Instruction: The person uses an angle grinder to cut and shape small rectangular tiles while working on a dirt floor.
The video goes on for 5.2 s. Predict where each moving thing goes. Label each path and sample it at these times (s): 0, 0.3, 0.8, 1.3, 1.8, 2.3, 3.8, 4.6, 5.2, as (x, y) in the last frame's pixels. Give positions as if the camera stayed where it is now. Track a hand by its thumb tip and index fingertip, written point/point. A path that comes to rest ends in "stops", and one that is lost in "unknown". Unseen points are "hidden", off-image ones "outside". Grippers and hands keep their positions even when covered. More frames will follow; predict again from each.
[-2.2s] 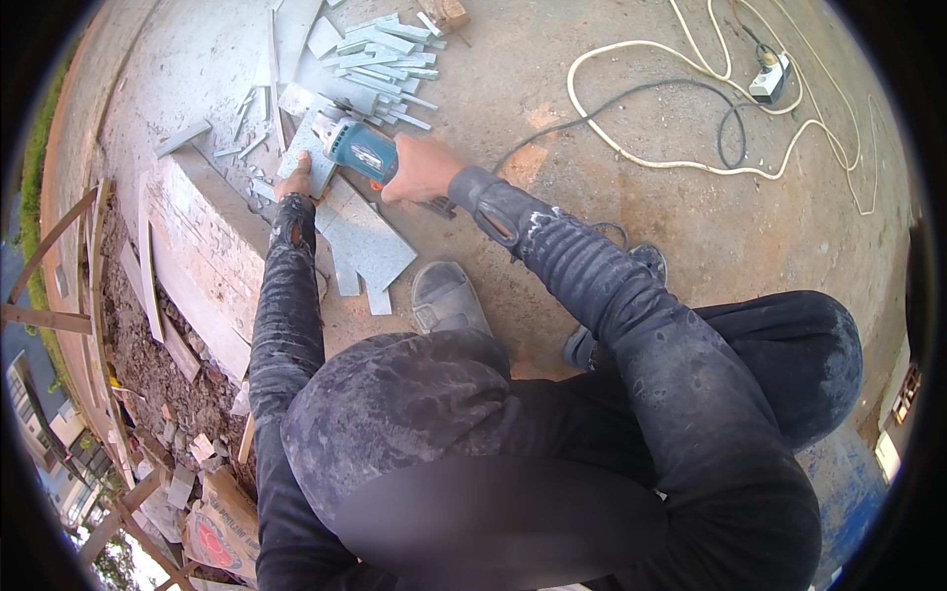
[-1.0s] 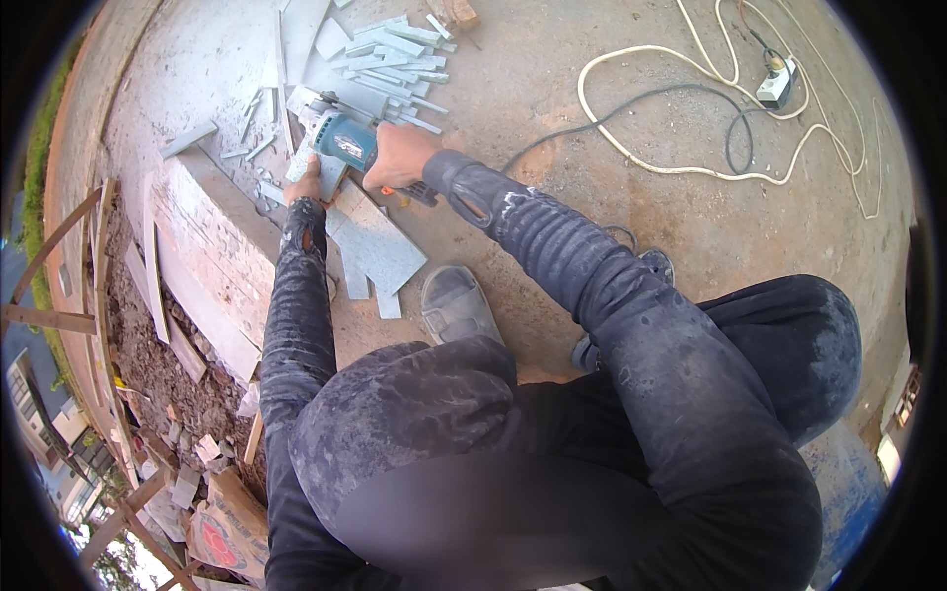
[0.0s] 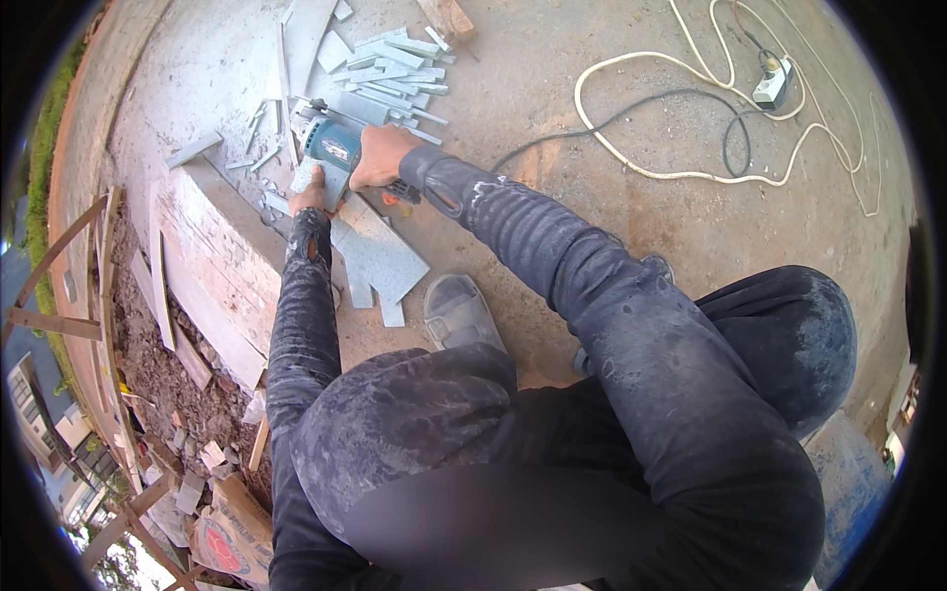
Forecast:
teal angle grinder: (343, 148) (341, 147) (345, 149) (345, 150) (345, 149) (344, 149) (353, 152) (358, 156) (360, 157)
right hand: (366, 184)/(381, 163) (362, 184)/(378, 161) (368, 185)/(383, 162) (367, 186)/(382, 164) (367, 184)/(382, 163) (368, 185)/(382, 162) (378, 190)/(393, 161) (383, 191)/(398, 167) (388, 196)/(401, 169)

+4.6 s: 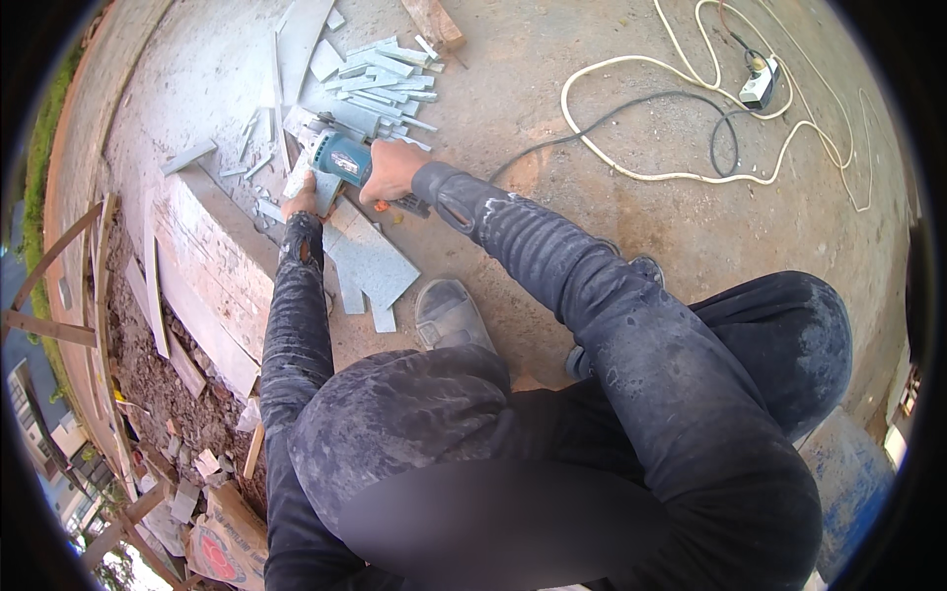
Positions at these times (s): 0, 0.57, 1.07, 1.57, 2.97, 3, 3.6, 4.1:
teal angle grinder: (351, 163) (353, 164) (358, 164) (366, 166) (371, 170) (373, 169) (388, 167) (442, 71)
left hand: (309, 169)/(309, 189) (307, 169)/(309, 188) (309, 169)/(308, 187) (312, 167)/(311, 183) (308, 170)/(307, 185) (309, 170)/(308, 184) (307, 180)/(308, 182) (301, 189)/(303, 173)
right hand: (375, 197)/(390, 173) (380, 201)/(393, 176) (387, 204)/(398, 177) (391, 205)/(402, 174) (391, 210)/(407, 176) (393, 209)/(408, 176) (405, 202)/(417, 175) (442, 118)/(453, 97)

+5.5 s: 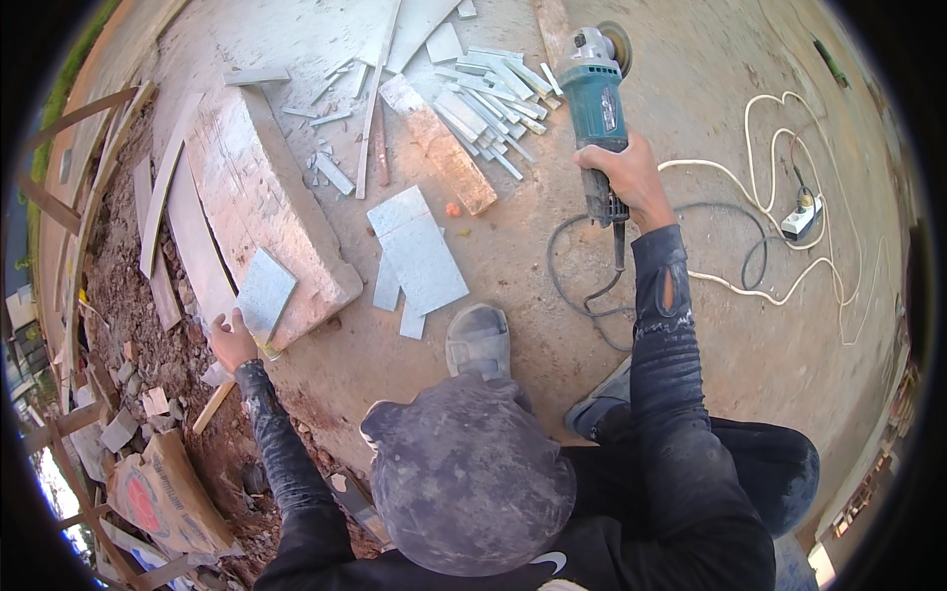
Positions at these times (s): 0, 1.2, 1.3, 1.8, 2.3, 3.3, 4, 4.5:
teal angle grinder: (598, 115) (638, 150) (622, 149) (504, 161) (465, 158) (438, 147) stops
narrow pale blue tile piece: (460, 114) (441, 111) (442, 127) (445, 140) hidden hidden hidden hidden
left hand: (240, 304)/(230, 311) (432, 115)/(441, 120) (434, 130)/(437, 135) (440, 145)/(428, 141) (436, 150)/(433, 141) (413, 156)/(417, 146) stops
right hand: (584, 155)/(594, 142) (618, 194)/(627, 178) (602, 192)/(614, 175) (506, 205)/(525, 182) (476, 204)/(497, 175) (451, 194)/(466, 172) (450, 194)/(468, 175) (454, 193)/(468, 184)

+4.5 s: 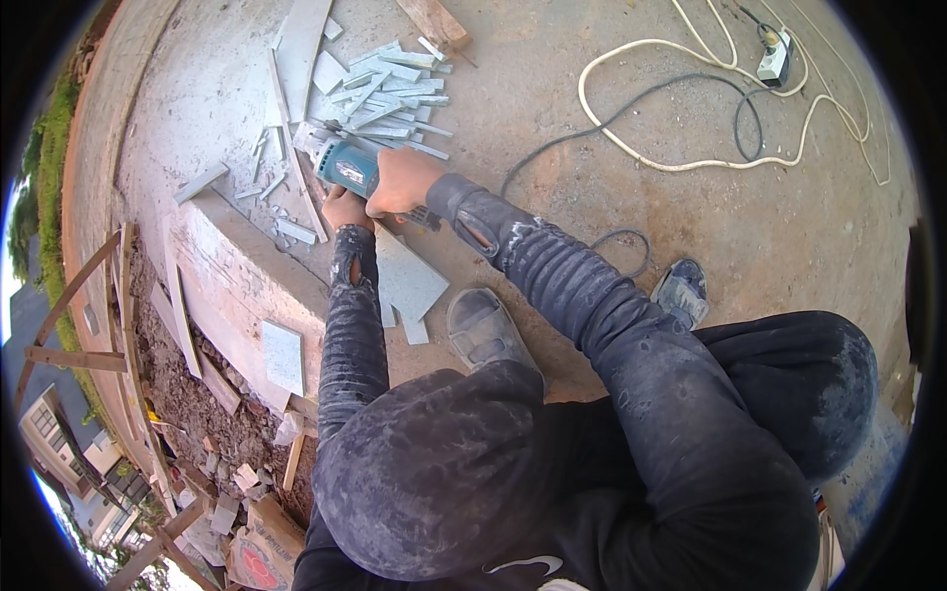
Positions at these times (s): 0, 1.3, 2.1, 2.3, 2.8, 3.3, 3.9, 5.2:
teal angle grinder: (355, 170) (358, 171) (467, 69) (504, 62) (499, 55) (473, 71) (513, 66) (476, 85)
narrow pale blue tile piece: hidden hidden (361, 150) (351, 151) (316, 223) (275, 345) (277, 356) (277, 356)
large rectangular pale blue tile: (405, 275) (405, 275) (405, 275) (405, 275) (405, 275) (405, 275) (397, 260) (388, 167)
left hand: (356, 180)/(354, 170) (356, 180)/(355, 169) (383, 145)/(327, 154) (373, 155)/(329, 151) (307, 232)/(312, 211) (281, 347)/(260, 356) (422, 285)/(397, 293) (350, 189)/(355, 183)
right hand: (386, 206)/(400, 188) (386, 207)/(401, 194) (463, 119)/(487, 101) (499, 111)/(520, 97) (499, 103)/(509, 95) (481, 109)/(490, 106) (514, 100)/(523, 100) (478, 137)/(485, 117)

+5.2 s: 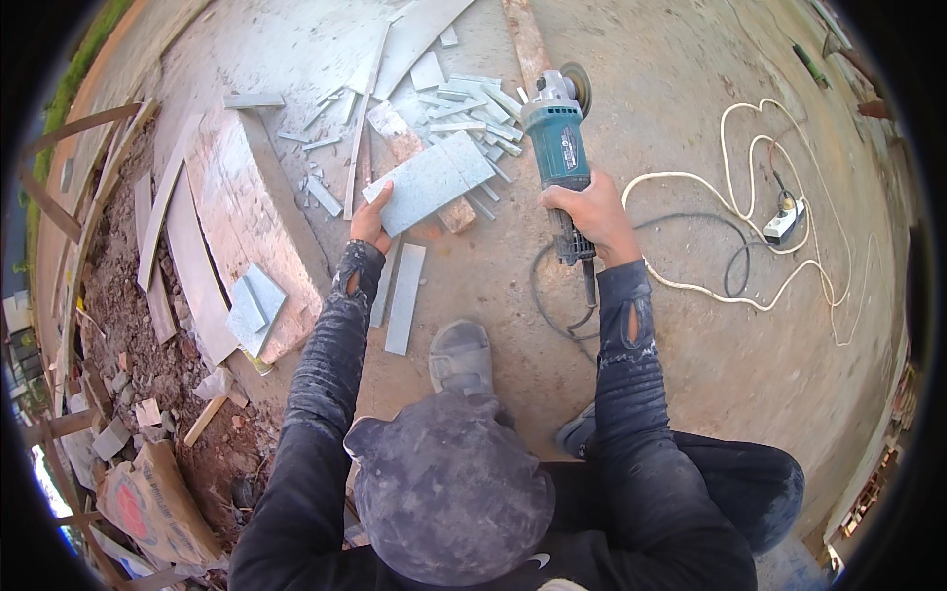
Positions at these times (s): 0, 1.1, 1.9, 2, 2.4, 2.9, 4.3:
teal angle grinder: (561, 154) (422, 177) (419, 174) (419, 173) (420, 174) (422, 177) (433, 189)
right hand: (545, 195)/(552, 182) (424, 217)/(450, 188) (424, 216)/(447, 190) (423, 216)/(447, 190) (425, 216)/(449, 193) (426, 220)/(451, 192) (441, 233)/(463, 203)

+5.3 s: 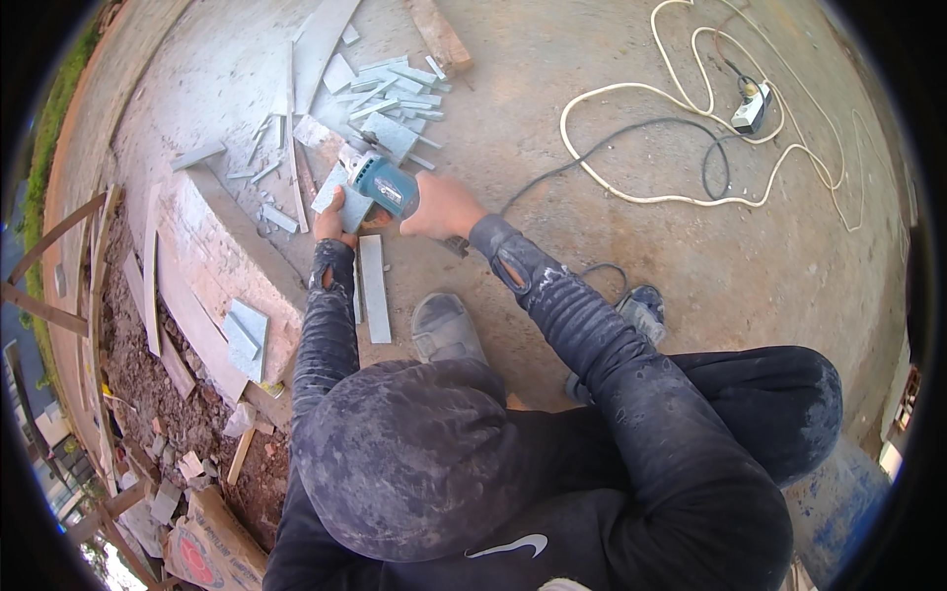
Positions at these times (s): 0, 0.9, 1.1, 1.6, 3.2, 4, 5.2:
teal angle grinder: (391, 189) (410, 203) (417, 207) (415, 206) (368, 173) (354, 166) (360, 168)
right hand: (411, 227)/(426, 196) (431, 243)/(441, 209) (434, 246)/(447, 212) (435, 243)/(445, 212) (390, 215)/(404, 188) (375, 205)/(391, 191) (384, 211)/(399, 196)

